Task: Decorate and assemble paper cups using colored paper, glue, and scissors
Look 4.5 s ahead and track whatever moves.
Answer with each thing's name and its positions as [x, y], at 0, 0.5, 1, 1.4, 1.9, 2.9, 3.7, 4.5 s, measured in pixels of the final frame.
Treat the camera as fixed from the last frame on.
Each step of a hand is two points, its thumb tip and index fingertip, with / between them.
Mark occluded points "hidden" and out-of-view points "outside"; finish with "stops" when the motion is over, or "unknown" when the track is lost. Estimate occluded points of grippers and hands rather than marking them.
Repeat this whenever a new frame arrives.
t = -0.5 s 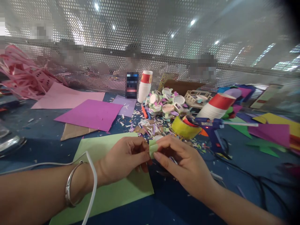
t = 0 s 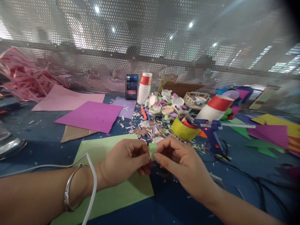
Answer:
left hand: [159, 159]/[149, 163] [154, 162]/[148, 164] [155, 157]/[151, 164] [157, 162]/[149, 165] [147, 166]/[143, 168] [152, 143]/[149, 142] [157, 150]/[148, 153] [154, 159]/[153, 157]
right hand: [154, 153]/[158, 155] [151, 158]/[159, 156] [152, 155]/[159, 153] [153, 153]/[158, 150] [154, 152]/[155, 153] [160, 156]/[156, 157] [156, 153]/[155, 155] [155, 153]/[157, 154]

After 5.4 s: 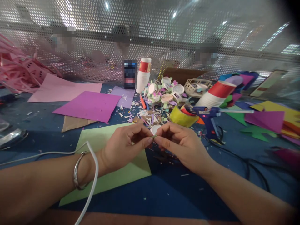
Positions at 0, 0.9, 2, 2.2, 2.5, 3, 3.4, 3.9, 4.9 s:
light green paper strip: [154, 136] [138, 117] [141, 120] [142, 120] [142, 120] [147, 124] [149, 128] [148, 128] [146, 128]
small dark scissors: [163, 156] [169, 158] [157, 134] [156, 132] [158, 129] [155, 132] [155, 135] [154, 136] [153, 133]
left hand: [151, 140]/[151, 141] [141, 117]/[135, 122] [145, 119]/[139, 126] [145, 120]/[140, 125] [146, 120]/[139, 124] [151, 123]/[144, 130] [153, 126]/[145, 133] [153, 127]/[145, 134] [151, 125]/[143, 132]
right hand: [154, 137]/[158, 140] [173, 162]/[176, 161] [155, 135]/[157, 144] [156, 131]/[154, 138] [160, 126]/[155, 135] [154, 129]/[153, 136] [155, 130]/[153, 139] stops

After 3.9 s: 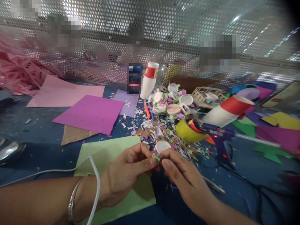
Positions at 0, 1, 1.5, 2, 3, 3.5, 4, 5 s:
light green paper strip: [156, 157] [153, 155] [152, 157] [153, 158] [157, 157] [155, 158] [153, 164] [153, 151]
small dark scissors: [161, 162] [160, 158] [159, 160] [160, 162] [162, 160] [168, 155] [170, 161] [169, 157]
left hand: [162, 159]/[152, 162] [159, 154]/[149, 158] [160, 159]/[150, 162] [161, 159]/[151, 163] [160, 157]/[154, 161] [162, 158]/[153, 160] [163, 171]/[152, 167] [157, 153]/[155, 157]
right hand: [162, 159]/[160, 169] [163, 158]/[161, 166] [161, 161]/[159, 168] [162, 161]/[162, 171] [163, 162]/[160, 167] [168, 153]/[165, 162] [158, 163]/[162, 170] [169, 161]/[161, 165]

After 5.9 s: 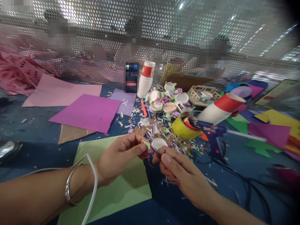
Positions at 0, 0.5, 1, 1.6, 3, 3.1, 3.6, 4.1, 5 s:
light green paper strip: [147, 144] [150, 153] [152, 158] [151, 155] [151, 159] [151, 159] [149, 153] [146, 151] [149, 156]
small dark scissors: [158, 154] [157, 158] [157, 159] [162, 152] [168, 155] [168, 156] [166, 154] [157, 155] [154, 161]
left hand: [150, 143]/[148, 148] [147, 152]/[149, 157] [150, 156]/[152, 162] [151, 155]/[150, 162] [157, 163]/[149, 161] [157, 164]/[149, 162] [157, 155]/[147, 156] [153, 153]/[143, 152] [155, 159]/[145, 158]
right hand: [162, 153]/[158, 166] [159, 155]/[154, 171] [157, 157]/[159, 174] [163, 154]/[162, 166] [155, 159]/[159, 164] [154, 160]/[158, 164] [158, 157]/[157, 161] [158, 157]/[155, 164] [154, 162]/[157, 172]

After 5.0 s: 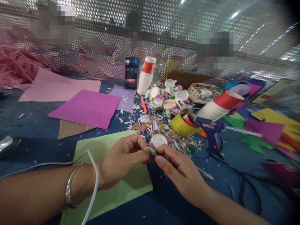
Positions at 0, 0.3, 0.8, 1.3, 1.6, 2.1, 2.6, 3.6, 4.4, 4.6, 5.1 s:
light green paper strip: [150, 151] [150, 151] [150, 152] [150, 151] [150, 151] [150, 151] [151, 152] [151, 153] [150, 162] hidden hidden
small dark scissors: [155, 155] [155, 154] [156, 155] [155, 155] [155, 153] [155, 154] [155, 155] [154, 156] [173, 141] [178, 137] [179, 140]
left hand: [156, 153]/[145, 152] [156, 154]/[146, 153] [155, 157]/[146, 153] [155, 156]/[145, 153] [155, 156]/[145, 153] [155, 156]/[144, 153] [154, 158]/[145, 154] [156, 160]/[145, 156] [151, 162]/[146, 154] [145, 172]/[148, 164] [136, 166]/[141, 166]
right hand: [155, 156]/[157, 166] [156, 157]/[157, 167] [156, 157]/[157, 169] [155, 156]/[156, 168] [155, 155]/[158, 168] [155, 155]/[158, 168] [154, 154]/[159, 170] [153, 157]/[160, 170] [174, 137]/[173, 143] [176, 134]/[177, 141] [167, 140]/[176, 145]

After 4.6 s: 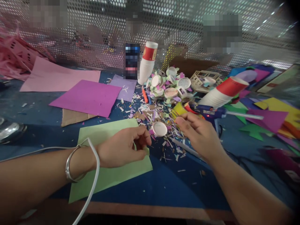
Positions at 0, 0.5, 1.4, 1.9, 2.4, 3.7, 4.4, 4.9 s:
light green paper strip: hidden hidden [145, 140] [147, 142] [151, 146] [151, 144] stops
left hand: [145, 154]/[148, 147] [136, 149]/[141, 149] [150, 145]/[144, 136] [151, 147]/[146, 140] [150, 148]/[148, 147] [151, 147]/[150, 145] [144, 146]/[145, 147] [146, 147]/[149, 147]
right hand: [176, 119]/[177, 126] [167, 126]/[175, 131] [169, 131]/[170, 126] [157, 148]/[150, 146] [157, 146]/[154, 149] [157, 146]/[156, 149] [155, 147]/[153, 149] [156, 146]/[155, 149]

